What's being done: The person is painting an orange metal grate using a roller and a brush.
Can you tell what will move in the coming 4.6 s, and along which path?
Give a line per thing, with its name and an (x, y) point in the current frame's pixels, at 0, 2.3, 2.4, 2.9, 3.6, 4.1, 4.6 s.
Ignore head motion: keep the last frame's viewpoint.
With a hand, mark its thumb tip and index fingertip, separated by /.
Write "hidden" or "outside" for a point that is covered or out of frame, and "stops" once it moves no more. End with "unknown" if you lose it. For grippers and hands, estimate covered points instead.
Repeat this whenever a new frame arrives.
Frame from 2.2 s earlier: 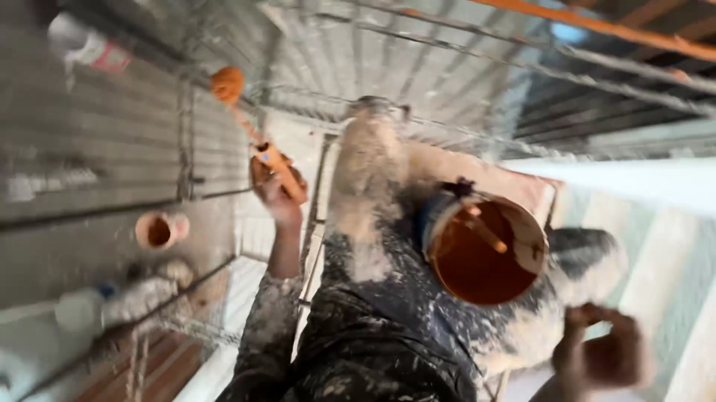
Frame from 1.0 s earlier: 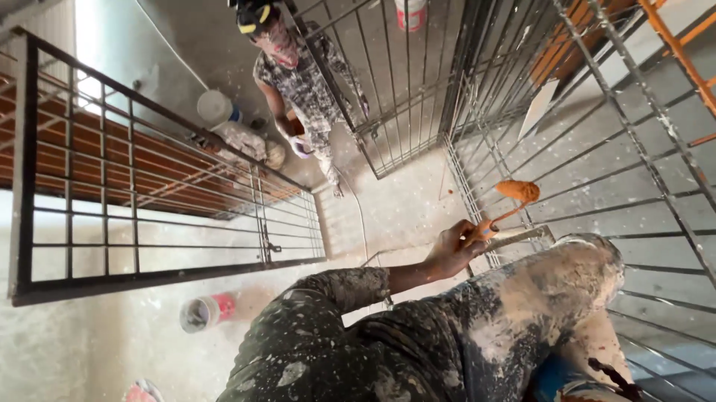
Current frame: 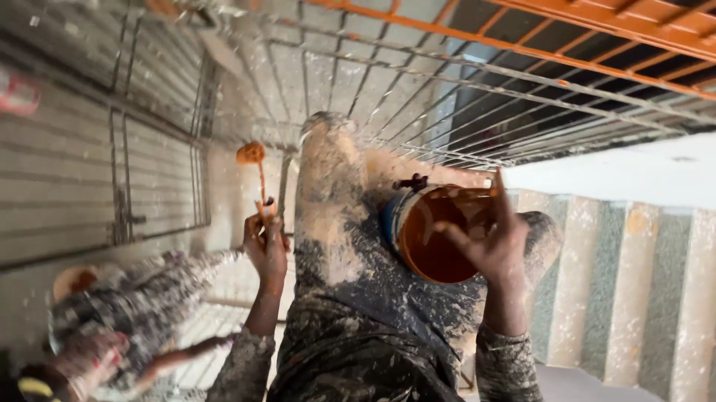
small orange paint roller: (262, 188) (231, 190) (240, 183) (263, 176) (277, 107) (274, 10) (288, 35)
wide paintbrush with wooden handle: hidden (307, 242) (253, 267) (221, 294) (147, 284) stops
left hand: (279, 218)/(272, 217) (238, 222)/(233, 218) (243, 230)/(234, 227) (275, 233)/(264, 236) (284, 146)/(267, 141) (282, 59)/(261, 51) (295, 85)/(275, 76)
right hand: (453, 210)/(486, 178) (317, 337)/(308, 327) (269, 304)/(265, 298) (213, 302)/(210, 304) (328, 324)/(311, 303) (363, 271)/(354, 260) (364, 264)/(357, 244)

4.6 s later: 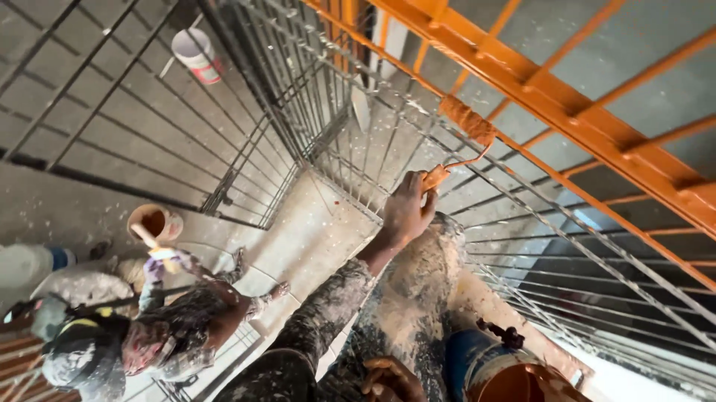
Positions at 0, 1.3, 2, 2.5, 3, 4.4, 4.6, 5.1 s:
small orange paint roller: (459, 154) (509, 180) (552, 205) (520, 231) (616, 293) (620, 303) (610, 305) (654, 303)
left hand: (434, 192)/(424, 175) (477, 220)/(471, 202) (519, 245)/(512, 226) (501, 274)/(514, 266) (592, 358)/(587, 325) (422, 269)/(420, 248) stops
right hand: (379, 382)/(385, 357) (351, 373)/(340, 360) (354, 373)/(346, 357) outside (584, 363)/(579, 333) (581, 332)/(565, 322) (577, 328)/(562, 320) (608, 327)/(591, 315)

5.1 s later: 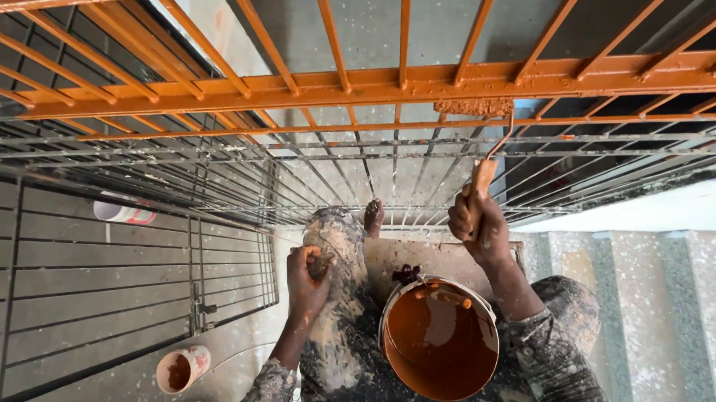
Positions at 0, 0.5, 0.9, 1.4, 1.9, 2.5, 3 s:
small orange paint roller: (492, 151) (505, 157) (527, 156) (554, 156) (569, 155) (609, 149) (604, 138)
left hand: (332, 264)/(317, 250) (323, 260)/(311, 247) (318, 260)/(306, 247) (310, 259)/(300, 247) (298, 251)/(288, 244) (303, 250)/(290, 244) (267, 250)/(256, 247)
right hand: (479, 196)/(465, 196) (502, 195)/(486, 196) (524, 202)/(508, 201) (543, 195)/(530, 194) (554, 193)/(541, 193) (598, 188)/(581, 187) (595, 176)/(580, 176)

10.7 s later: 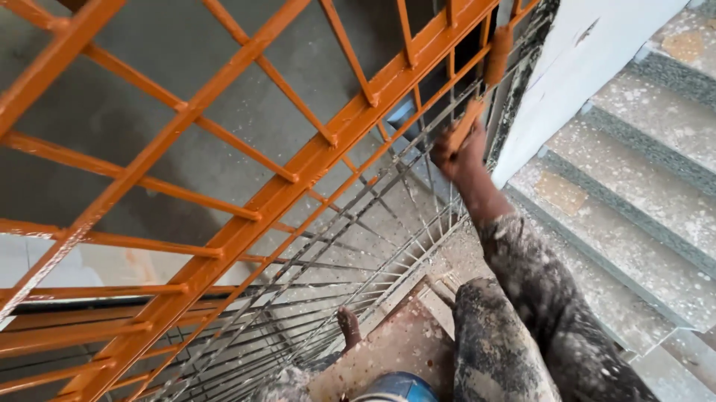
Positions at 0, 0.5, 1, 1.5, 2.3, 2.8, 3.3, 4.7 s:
small orange paint roller: (483, 92) (460, 119) (431, 155) (415, 173) (442, 122) (460, 130) (386, 163) (369, 187)
right hand: (478, 113)/(458, 129) (465, 141)/(441, 159) (437, 174)/(416, 197) (431, 189)/(408, 213) (473, 143)/(474, 167) (485, 152)/(504, 175) (421, 178)/(448, 180) (400, 207)/(419, 194)

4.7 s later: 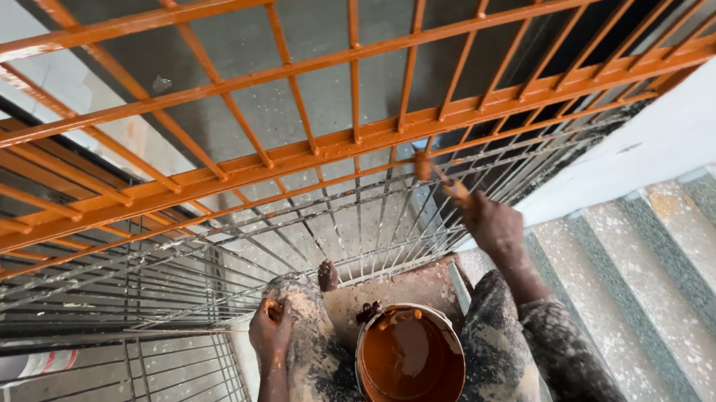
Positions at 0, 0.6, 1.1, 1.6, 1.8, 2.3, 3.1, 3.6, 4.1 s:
small orange paint roller: (440, 176) (449, 176) (397, 187) (488, 177) (393, 199) (395, 182) (280, 214) (419, 191) (320, 216)
left hand: (288, 303)/(281, 310) (288, 301)/(279, 310) (287, 303)/(279, 310) (291, 301)/(284, 309) (292, 302)/(280, 309) (284, 304)/(277, 314) (284, 305)/(270, 300) (291, 300)/(282, 309) (289, 293)/(281, 294)
right hand: (461, 203)/(476, 201) (470, 203)/(485, 215) (421, 210)/(437, 210) (513, 204)/(531, 215) (431, 222)/(442, 208) (431, 201)/(441, 188) (318, 218)/(321, 201) (452, 217)/(461, 208) (362, 225)/(363, 204)

